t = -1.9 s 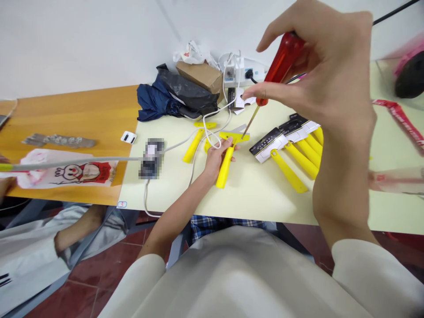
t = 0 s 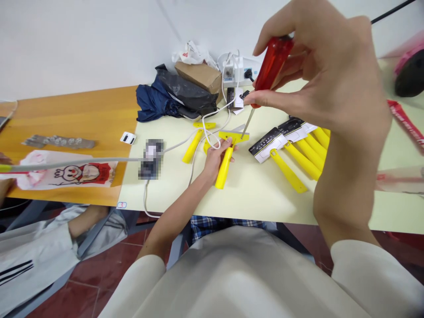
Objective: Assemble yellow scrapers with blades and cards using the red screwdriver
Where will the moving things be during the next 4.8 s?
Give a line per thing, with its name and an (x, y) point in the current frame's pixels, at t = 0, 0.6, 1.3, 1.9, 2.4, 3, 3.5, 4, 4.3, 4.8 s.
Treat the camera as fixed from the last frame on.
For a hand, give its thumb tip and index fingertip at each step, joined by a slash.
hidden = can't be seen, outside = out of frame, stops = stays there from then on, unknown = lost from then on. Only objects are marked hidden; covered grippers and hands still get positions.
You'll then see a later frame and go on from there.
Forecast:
red screwdriver: (265, 79) (273, 77) (253, 83) (255, 86) (278, 65) (299, 46) (245, 99) (237, 97) (267, 81) (285, 75)
yellow scraper: (227, 158) (227, 158) (225, 156) (226, 156) (226, 152) (234, 156) (237, 140) (225, 145) (220, 138) outside
black and white packaging card: (241, 98) (241, 98) (241, 98) (241, 98) (241, 98) (241, 98) (241, 93) (241, 90) (241, 88) (246, 99)
left hand: (233, 138)/(230, 142) (233, 138)/(229, 143) (230, 136)/(228, 141) (231, 135)/(232, 140) (228, 133)/(228, 137) (243, 144)/(239, 142) (239, 149)/(240, 133) (232, 152)/(230, 138) (220, 124)/(213, 112) outside
right hand: (247, 110)/(245, 61) (235, 107)/(266, 43) (249, 98)/(222, 60) (254, 99)/(225, 67) unknown

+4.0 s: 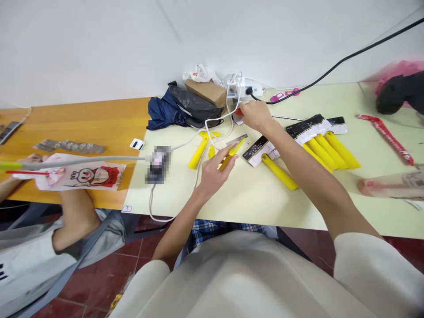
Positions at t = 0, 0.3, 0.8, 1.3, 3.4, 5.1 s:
red screwdriver: (239, 111) (266, 99) (282, 98) (295, 87) (310, 79) (365, 120)
yellow scraper: (230, 153) (227, 155) (202, 27) (250, 44) (265, 120) (260, 177)
black and white packaging card: (246, 107) (245, 105) (251, 116) (261, 118) (263, 80) (257, 158)
left hand: (237, 158)/(234, 146) (231, 134)/(224, 124) (171, 8)/outside (237, 19)/(220, 8) (256, 91)/(249, 70) (210, 183)/(212, 178)
right hand: (242, 113)/(241, 109) (259, 105)/(258, 106) (270, 116)/(274, 114) (262, 102)/(280, 100) (268, 90)/(286, 87) outside/(357, 67)

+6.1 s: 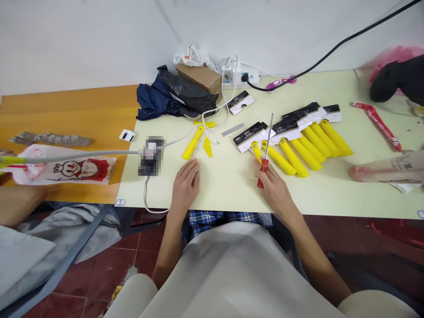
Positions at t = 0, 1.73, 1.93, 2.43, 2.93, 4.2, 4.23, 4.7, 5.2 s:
red screwdriver: (265, 163) hidden (289, 140) (271, 134) (270, 135) (274, 136) (274, 135) (273, 138) (271, 138)
yellow scraper: (195, 140) (240, 172) (250, 158) (248, 160) (248, 162) (248, 164) stops
small yellow clamp plate: (207, 147) (207, 147) (207, 147) (205, 141) (213, 156) (236, 146) (236, 145) (242, 143) (246, 143)
left hand: (199, 175)/(203, 163) (232, 199)/(237, 189) (230, 182)/(232, 172) (205, 147)/(205, 143) (207, 165)/(215, 156) (240, 146)/(242, 140) (240, 146)/(241, 139) (237, 142)/(239, 144) (242, 148)/(241, 142)

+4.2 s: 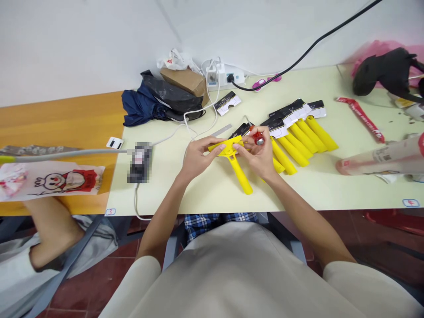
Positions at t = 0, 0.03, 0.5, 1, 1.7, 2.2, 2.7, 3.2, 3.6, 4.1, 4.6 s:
red screwdriver: (256, 135) (256, 135) (255, 137) (253, 138) (258, 135) (269, 131) (274, 130) (273, 131) (271, 133) (259, 136) (246, 140)
yellow scraper: (236, 164) (236, 164) (235, 164) (235, 166) (233, 166) (239, 158) (243, 158) (242, 157) (242, 159) (238, 164) (233, 172)
small yellow clamp plate: (220, 148) (220, 147) (226, 144) (229, 143) (228, 146) (235, 141) (239, 140) (238, 140) (236, 143) (230, 147) (223, 153)
left hand: (225, 148)/(227, 141) (224, 147)/(227, 141) (222, 144)/(225, 146) (227, 149)/(227, 143) (223, 148)/(225, 149) (197, 167)/(198, 165) (154, 172)/(144, 165) (153, 172)/(145, 170) (153, 176)/(146, 171) (159, 173)/(155, 170) (220, 162)/(216, 157)
right hand: (235, 147)/(250, 137) (235, 147)/(250, 136) (231, 151)/(250, 138) (232, 150)/(247, 138) (237, 149)/(254, 136) (246, 143)/(264, 132) (251, 140)/(269, 130) (248, 142)/(268, 131) (246, 142)/(265, 133) (235, 147)/(252, 136) (222, 157)/(239, 143)

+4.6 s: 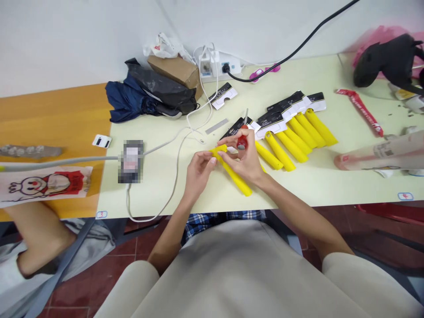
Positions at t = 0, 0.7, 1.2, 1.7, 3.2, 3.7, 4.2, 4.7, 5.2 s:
red screwdriver: (243, 136) (249, 108) (208, 93) (217, 117) (221, 105) (222, 107) (223, 108) (222, 111) (224, 111)
yellow scraper: (230, 170) (228, 168) (227, 164) (226, 165) (227, 153) (224, 150) (224, 151) (223, 151) (221, 152)
small yellow clamp plate: (219, 151) (220, 148) (217, 146) (217, 147) (224, 134) (220, 131) stops
metal scraper blade: (217, 125) (217, 125) (217, 125) (217, 125) (213, 116) (216, 117) (216, 119) (213, 122) (214, 122)
left hand: (215, 160)/(212, 155) (217, 150)/(218, 146) (213, 149)/(215, 143) (211, 146)/(211, 149) (217, 128)/(220, 132) (213, 127)/(216, 131) stops
right hand: (218, 156)/(236, 140) (233, 115)/(235, 112) (201, 102)/(211, 103) (223, 127)/(217, 118) (221, 117)/(232, 105) (227, 119)/(233, 108) (228, 119)/(234, 109) (223, 123)/(233, 114) (225, 124)/(235, 114)

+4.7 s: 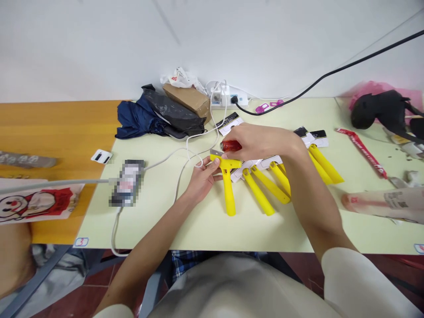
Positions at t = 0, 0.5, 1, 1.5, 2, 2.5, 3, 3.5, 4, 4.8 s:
red screwdriver: (231, 146) (233, 146) (229, 148) (231, 146) (229, 149) (228, 150) (228, 149) (228, 151) (223, 145) (221, 146)
yellow scraper: (228, 183) (226, 184) (227, 186) (228, 188) (227, 188) (228, 188) (228, 187) (228, 189) (195, 163) (200, 166)
small yellow clamp plate: (226, 163) (226, 163) (229, 166) (230, 168) (230, 168) (229, 167) (229, 166) (229, 168) (186, 140) (194, 144)
metal scraper blade: (221, 155) (222, 155) (225, 158) (228, 159) (228, 161) (228, 160) (229, 159) (229, 161) (185, 133) (192, 138)
left hand: (220, 159)/(221, 159) (220, 159)/(219, 158) (224, 163)/(223, 161) (225, 164)/(224, 162) (225, 163)/(225, 161) (225, 163)/(224, 162) (225, 163)/(224, 162) (225, 164)/(225, 161) (179, 140)/(179, 142) (187, 142)/(188, 144)
right hand: (231, 156)/(243, 151) (233, 158)/(245, 151) (230, 156)/(240, 153) (229, 155)/(242, 152) (228, 156)/(239, 154) (229, 157)/(237, 155) (229, 156)/(238, 154) (230, 157)/(239, 155) (229, 152)/(228, 151) (226, 150)/(225, 153)

